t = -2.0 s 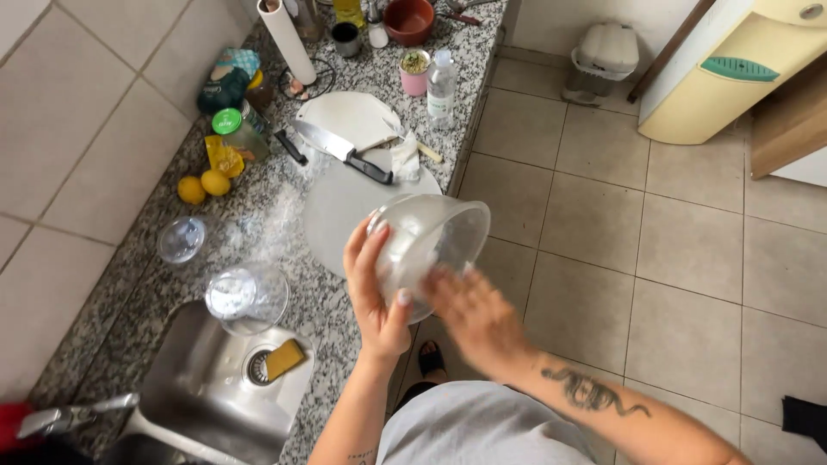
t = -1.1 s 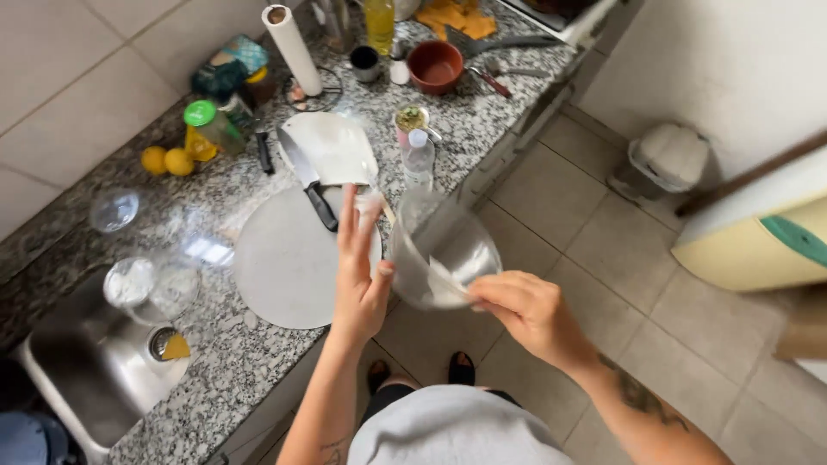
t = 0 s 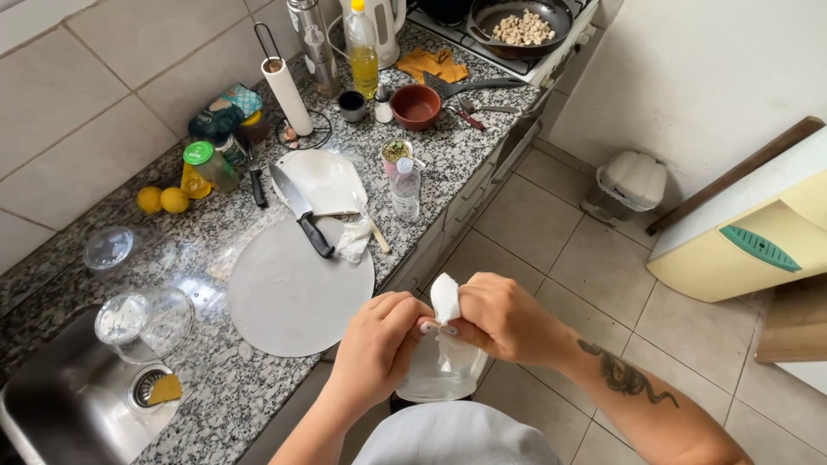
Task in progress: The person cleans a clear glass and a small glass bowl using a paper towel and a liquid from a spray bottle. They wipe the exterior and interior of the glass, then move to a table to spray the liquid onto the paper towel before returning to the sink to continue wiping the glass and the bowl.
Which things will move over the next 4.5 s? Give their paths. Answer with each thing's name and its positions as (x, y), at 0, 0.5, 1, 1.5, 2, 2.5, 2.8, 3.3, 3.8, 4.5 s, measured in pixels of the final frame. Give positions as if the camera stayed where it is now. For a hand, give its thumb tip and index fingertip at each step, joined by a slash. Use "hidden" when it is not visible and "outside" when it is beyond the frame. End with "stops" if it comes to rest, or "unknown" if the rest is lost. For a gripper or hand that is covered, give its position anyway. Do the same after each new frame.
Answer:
clear plastic bowl: (442, 362) (420, 373) (415, 353) (415, 359) (419, 373) (420, 382) (425, 375) stops
white paper towel: (445, 305) (445, 325) (448, 316) (460, 322) (465, 323) (465, 324) (443, 323) (444, 321) (450, 319) (468, 316)
left hand: (425, 319)/(428, 326) (393, 310)/(394, 338) (387, 300)/(397, 306) (364, 295)/(378, 329) (369, 319)/(382, 346) (369, 326)/(381, 360) (436, 328)/(415, 335) (425, 328)/(418, 327) (418, 321)/(414, 323) (383, 310)/(398, 337)
right hand: (448, 325)/(474, 324) (458, 330)/(463, 325) (455, 316)/(467, 321) (479, 314)/(477, 317) (488, 314)/(482, 316) (487, 317)/(475, 311) (450, 326)/(456, 320) (454, 317)/(458, 319) (462, 316)/(465, 314) (478, 312)/(489, 326)

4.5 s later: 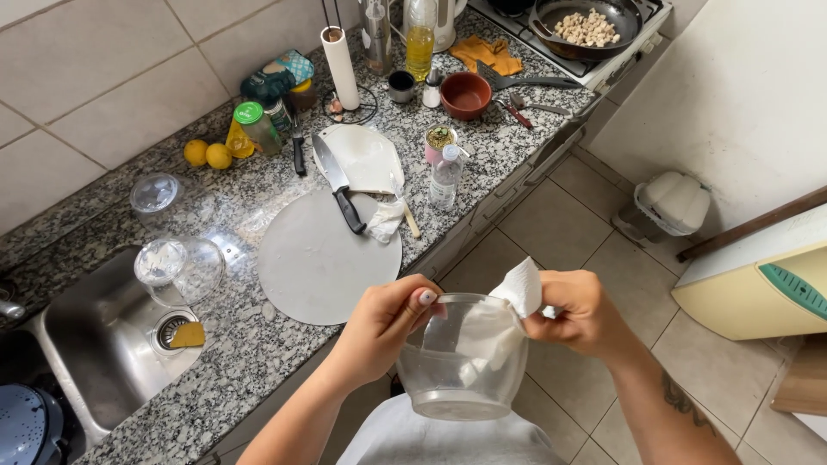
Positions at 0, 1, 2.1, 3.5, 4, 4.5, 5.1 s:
clear plastic bowl: (463, 355) (446, 353) (455, 335) (464, 370) (464, 366) (457, 364) (452, 366)
white paper towel: (508, 310) (497, 307) (495, 299) (503, 314) (499, 314) (492, 314) (507, 310)
left hand: (431, 290)/(439, 319) (391, 293)/(409, 318) (441, 284)/(437, 300) (460, 304)/(454, 336) (467, 306)/(459, 332) (461, 317)/(456, 330) (413, 310)/(421, 341)
right hand: (520, 308)/(528, 323) (512, 305)/(509, 310) (499, 298)/(523, 309) (514, 321)/(538, 329) (506, 319)/(534, 326) (504, 314)/(539, 325) (525, 321)/(523, 312)

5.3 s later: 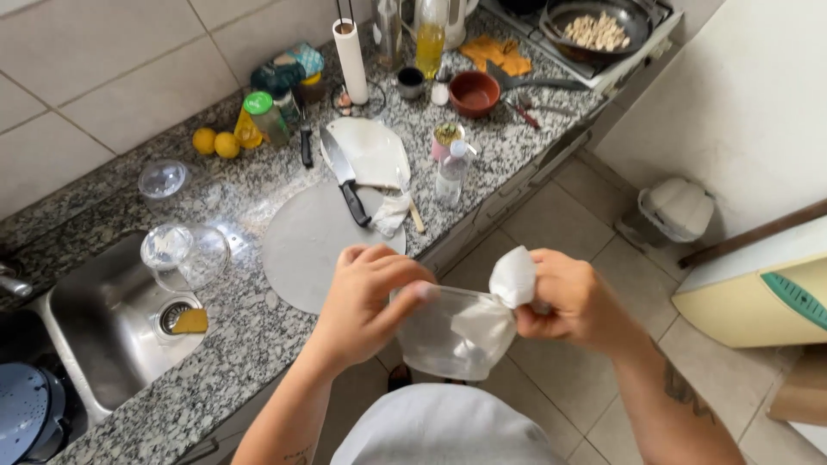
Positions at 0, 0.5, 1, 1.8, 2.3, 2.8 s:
clear plastic bowl: (454, 332) (442, 336) (404, 243) (424, 240) (420, 248) (452, 261)
white paper towel: (501, 297) (502, 292) (569, 255) (452, 245) (481, 240) (492, 237)
left hand: (429, 286)/(435, 292) (383, 280)/(395, 325) (357, 249)/(388, 257) (394, 266)/(413, 246) (355, 246)/(378, 242) (436, 295)/(396, 260)
right hand: (513, 302)/(546, 311) (524, 304)/(520, 305) (582, 228)/(596, 232) (443, 299)/(420, 275) (469, 288)/(464, 265) (500, 253)/(501, 229)

